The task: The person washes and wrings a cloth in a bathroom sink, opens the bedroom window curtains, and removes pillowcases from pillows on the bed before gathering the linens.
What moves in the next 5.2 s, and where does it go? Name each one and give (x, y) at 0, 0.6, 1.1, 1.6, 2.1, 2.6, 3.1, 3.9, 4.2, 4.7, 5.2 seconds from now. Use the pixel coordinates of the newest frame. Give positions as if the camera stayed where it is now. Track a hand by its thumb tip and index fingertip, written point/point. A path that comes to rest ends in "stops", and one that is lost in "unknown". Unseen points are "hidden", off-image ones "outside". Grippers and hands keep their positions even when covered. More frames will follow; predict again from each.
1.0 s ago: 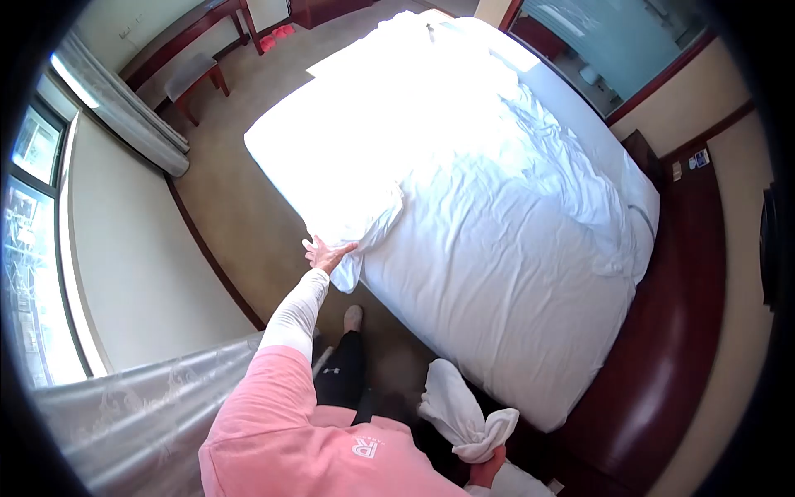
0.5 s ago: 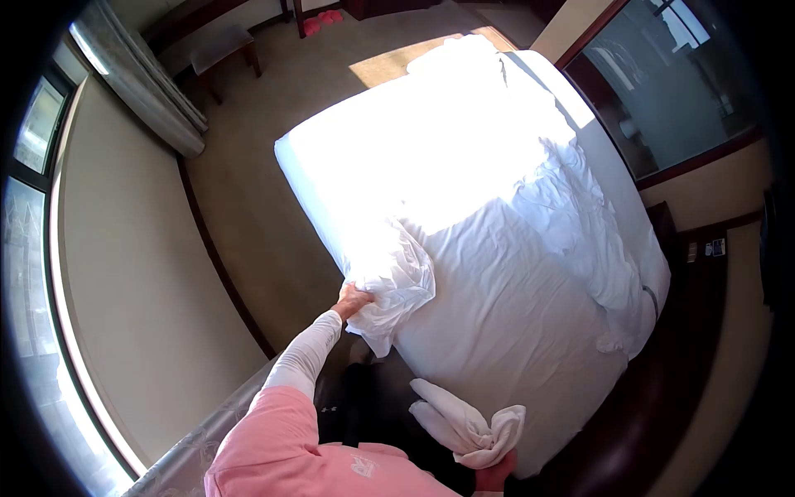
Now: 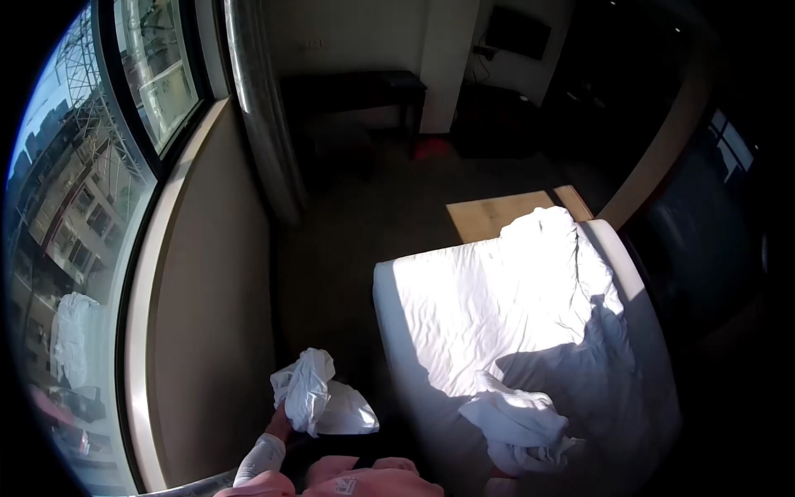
white pillowcase: (317, 395) (271, 253) (312, 137) (308, 104) (314, 40) (331, 76) (344, 79) (354, 77) (364, 76) (365, 73) (412, 72)
off-white cleaning cloth: (519, 425) (388, 224) (394, 126) (377, 103) (389, 96) (401, 94) (395, 128) (394, 120) (396, 123) (422, 108) (477, 96)
left hand: (298, 397)/(307, 396) (259, 260)/(269, 261) (297, 144)/(306, 146) (293, 106)/(302, 108) (302, 46)/(306, 48) (324, 83)/(323, 88) (336, 82)/(332, 87) (346, 70)/(345, 74) (359, 63)/(358, 68) (359, 76)/(354, 78) (408, 74)/(402, 76)
right hand: (515, 431)/(507, 423) (421, 216)/(415, 215) (409, 116)/(404, 119) (387, 96)/(390, 99) (398, 91)/(397, 94) (404, 92)/(406, 92) (401, 128)/(402, 130) (402, 118)/(398, 125) (402, 121)/(398, 128) (429, 105)/(427, 110) (484, 95)/(484, 96)

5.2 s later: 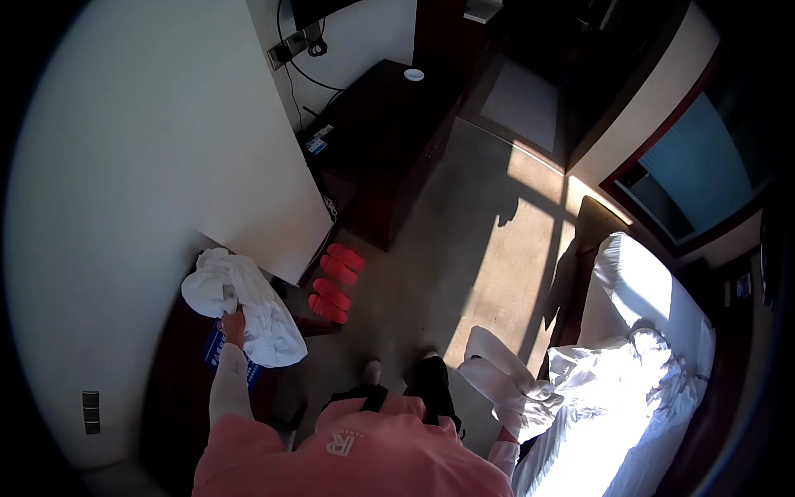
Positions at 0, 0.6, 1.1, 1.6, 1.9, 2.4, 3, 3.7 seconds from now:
white pillowcase: (242, 302) (450, 202) (506, 128) (585, 138) (612, 155) (641, 167) (687, 205) (717, 233)
off-white cleaning cloth: (509, 385) (619, 227) (631, 174) (654, 187) (665, 164) (680, 200) (705, 233) (716, 242)
left hand: (238, 306)/(232, 310) (459, 192)/(455, 200) (537, 138)/(531, 144) (582, 139)/(578, 140) (611, 147)/(605, 148) (643, 165)/(639, 168) (688, 200)/(684, 202) (717, 231)/(716, 230)
right hand: (532, 387)/(538, 399) (614, 215)/(621, 219) (632, 172)/(637, 179) (658, 189)/(656, 190) (671, 168)/(670, 169) (683, 200)/(683, 206) (711, 238)/(708, 240) (721, 249)/(718, 250)

